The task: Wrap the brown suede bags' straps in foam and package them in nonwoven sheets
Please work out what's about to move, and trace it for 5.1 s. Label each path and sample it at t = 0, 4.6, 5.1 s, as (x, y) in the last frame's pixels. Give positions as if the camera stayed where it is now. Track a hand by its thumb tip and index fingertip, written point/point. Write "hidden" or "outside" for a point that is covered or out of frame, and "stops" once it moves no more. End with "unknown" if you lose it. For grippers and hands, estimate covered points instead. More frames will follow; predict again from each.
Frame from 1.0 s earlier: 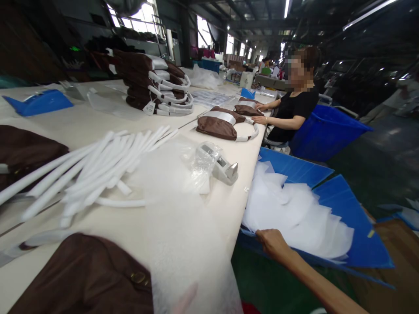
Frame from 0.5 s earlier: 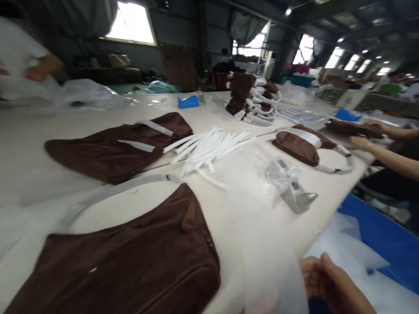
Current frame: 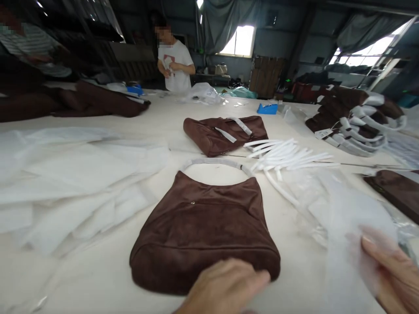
brown suede bag with front zipper: (206, 231) (199, 237) (201, 212)
left hand: (246, 298)/(256, 261) (170, 283)/(193, 239) (186, 216)/(188, 214)

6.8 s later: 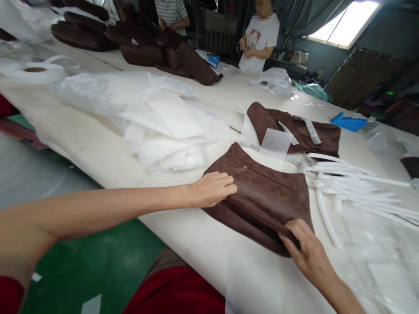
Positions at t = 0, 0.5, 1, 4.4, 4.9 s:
left hand: (225, 193)/(225, 194) (211, 195)/(216, 193) (197, 193)/(210, 194) (236, 223)/(254, 215) (247, 210)/(261, 206)
right hand: (284, 236)/(283, 236) (299, 246)/(285, 236) (305, 254)/(297, 247) unknown

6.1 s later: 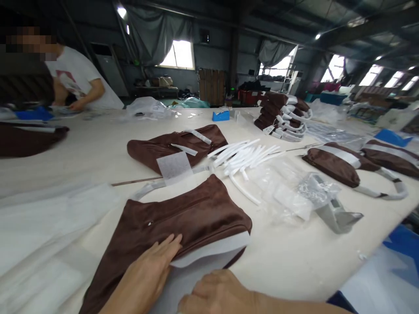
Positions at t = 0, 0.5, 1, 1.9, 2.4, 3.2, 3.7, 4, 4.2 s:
brown suede bag with front zipper: (174, 240) (181, 227) (181, 227) (182, 232) (180, 233) (191, 238) (184, 245) stops
white padding sheet: (200, 266) (206, 263) (206, 263) (206, 263) (206, 267) (230, 282) stops
white foam tube: (244, 189) (241, 187) (255, 197) (215, 252) (221, 254) hidden hidden hidden hidden
right hand: (187, 306)/(190, 302) (242, 185)/(241, 190) (248, 188)/(251, 191) (152, 300)/(156, 299) (166, 307)/outside (238, 250)/(212, 274) (231, 274)/(212, 280) (207, 197)/(204, 191) unknown

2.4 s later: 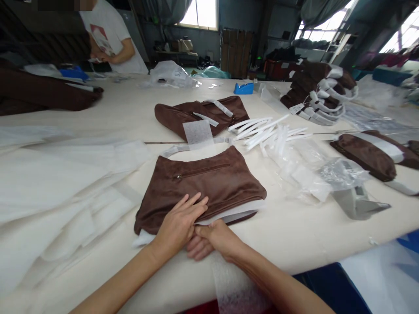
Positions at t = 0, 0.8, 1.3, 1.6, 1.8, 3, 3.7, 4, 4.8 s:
brown suede bag with front zipper: (200, 188) (209, 193) (203, 196) stops
long white nonwoven strip: (232, 283) (232, 283) (232, 283) (232, 283) (227, 257) (212, 189) (214, 189) (213, 186) (210, 198)
white padding sheet: (219, 217) (245, 225) stops
left hand: (184, 221)/(205, 210) (155, 244)/(179, 225) (214, 230)/(222, 206) (211, 231)/(221, 206) (211, 232)/(221, 207) (208, 228)/(217, 210) (194, 243)/(219, 214) (193, 235)/(219, 213) (204, 229)/(215, 213)
right hand: (189, 233)/(189, 245) (248, 210)/(225, 222) (240, 226)/(225, 226) (226, 161)/(223, 157) unknown

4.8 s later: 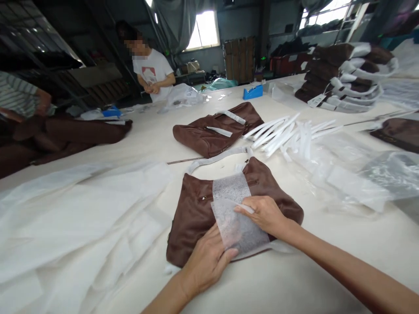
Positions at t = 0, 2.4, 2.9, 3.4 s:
long white nonwoven strip: (236, 214) hidden (237, 199) (236, 207)
right hand: (235, 208)/(250, 216) outside outside (327, 244)/(351, 267)

